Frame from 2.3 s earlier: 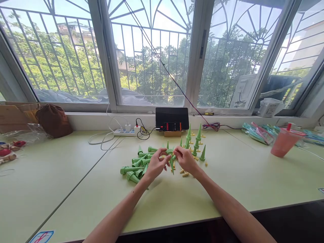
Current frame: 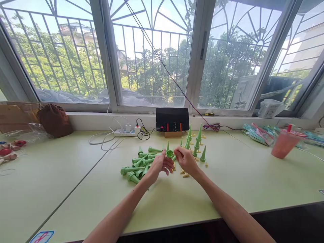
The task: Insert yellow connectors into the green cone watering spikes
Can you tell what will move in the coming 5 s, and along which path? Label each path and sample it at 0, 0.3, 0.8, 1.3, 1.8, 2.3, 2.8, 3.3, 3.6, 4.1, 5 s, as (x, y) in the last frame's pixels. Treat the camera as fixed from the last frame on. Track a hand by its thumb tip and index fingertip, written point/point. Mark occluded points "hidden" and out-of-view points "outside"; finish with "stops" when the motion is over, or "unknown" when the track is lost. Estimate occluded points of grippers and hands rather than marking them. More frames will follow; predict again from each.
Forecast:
left hand: (167, 149)/(173, 164) (168, 149)/(174, 164) (169, 150)/(174, 163) (173, 153)/(172, 161) (174, 157)/(171, 162) (174, 159)/(174, 157) (174, 159)/(175, 154) (173, 158)/(176, 153) (173, 158)/(176, 154) (170, 151)/(168, 155) (174, 155)/(170, 162)

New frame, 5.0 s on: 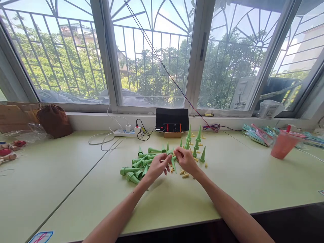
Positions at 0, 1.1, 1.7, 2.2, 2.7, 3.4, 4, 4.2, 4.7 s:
left hand: (173, 156)/(170, 163) (174, 159)/(170, 158) (173, 159)/(174, 155) (171, 154)/(169, 155) (170, 151)/(173, 163) (175, 159)/(171, 165) (175, 161)/(171, 163) (175, 161)/(172, 162) (173, 160)/(175, 157)

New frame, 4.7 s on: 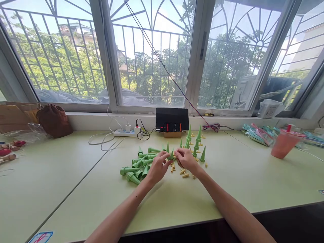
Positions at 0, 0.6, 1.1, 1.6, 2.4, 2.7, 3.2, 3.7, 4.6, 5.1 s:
left hand: (173, 160)/(175, 157) (171, 158)/(176, 154) (169, 155)/(173, 152) (169, 155)/(173, 154) (171, 156)/(168, 164) (170, 156)/(167, 165) (170, 155)/(171, 155) (171, 156)/(170, 159) (170, 156)/(171, 156) (171, 157)/(172, 154)
right hand: (174, 151)/(177, 158) (174, 151)/(178, 158) (173, 151)/(176, 159) (172, 154)/(176, 162) (171, 158)/(178, 166) stops

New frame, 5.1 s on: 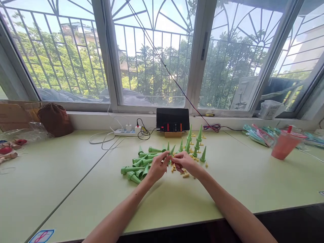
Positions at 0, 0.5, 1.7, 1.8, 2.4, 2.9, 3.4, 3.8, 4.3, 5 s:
left hand: (171, 157)/(173, 154) (171, 156)/(172, 156) (173, 156)/(173, 164) (172, 156)/(173, 165) (173, 157)/(174, 165) (173, 157)/(174, 165) (174, 157)/(174, 165) (173, 157)/(174, 165) (171, 153)/(172, 158) (174, 161)/(173, 155)
right hand: (171, 159)/(177, 166) (171, 160)/(179, 167) (171, 164)/(178, 167) (171, 164)/(177, 167) (171, 165)/(178, 167) (171, 166)/(178, 167) (172, 166)/(177, 167) (171, 165)/(177, 167) (172, 155)/(177, 162) (174, 152)/(176, 161)

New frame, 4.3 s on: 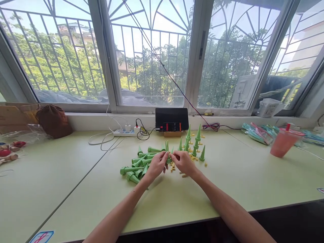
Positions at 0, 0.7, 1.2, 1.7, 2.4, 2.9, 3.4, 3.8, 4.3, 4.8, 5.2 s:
green cone watering spike: (168, 154) (168, 158) (166, 163) (165, 165) (164, 167) (164, 167) hidden hidden hidden hidden hidden
small yellow connector: (170, 155) (172, 155) (168, 161) (166, 161) hidden hidden hidden hidden hidden hidden hidden
left hand: (170, 153)/(171, 158) (173, 161)/(172, 154) (170, 163)/(170, 165) (169, 166)/(170, 167) (167, 155)/(167, 160) (163, 151)/(163, 154) (166, 160)/(170, 159) (168, 160)/(170, 164) (169, 160)/(170, 166) stops
right hand: (171, 155)/(177, 162) (173, 152)/(176, 161) (175, 151)/(176, 158) (174, 152)/(176, 159) (175, 158)/(174, 160) (175, 160)/(173, 161) (175, 160)/(169, 158) stops

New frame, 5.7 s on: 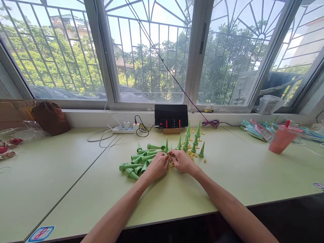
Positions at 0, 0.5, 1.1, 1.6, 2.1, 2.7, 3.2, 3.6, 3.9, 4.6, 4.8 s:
left hand: (169, 159)/(170, 164) (169, 159)/(170, 164) (169, 159)/(169, 165) (169, 158)/(170, 163) (169, 157)/(170, 163) (171, 156)/(174, 159) (168, 151)/(169, 152) (168, 151)/(169, 154) (168, 151)/(168, 155) (166, 157)/(166, 161) (166, 157)/(166, 162)
right hand: (172, 158)/(168, 157) (172, 158)/(168, 157) (172, 158)/(168, 157) (172, 158)/(168, 157) (172, 159)/(168, 158) (172, 159)/(168, 158) (170, 154)/(168, 153) (170, 152)/(168, 153) stops

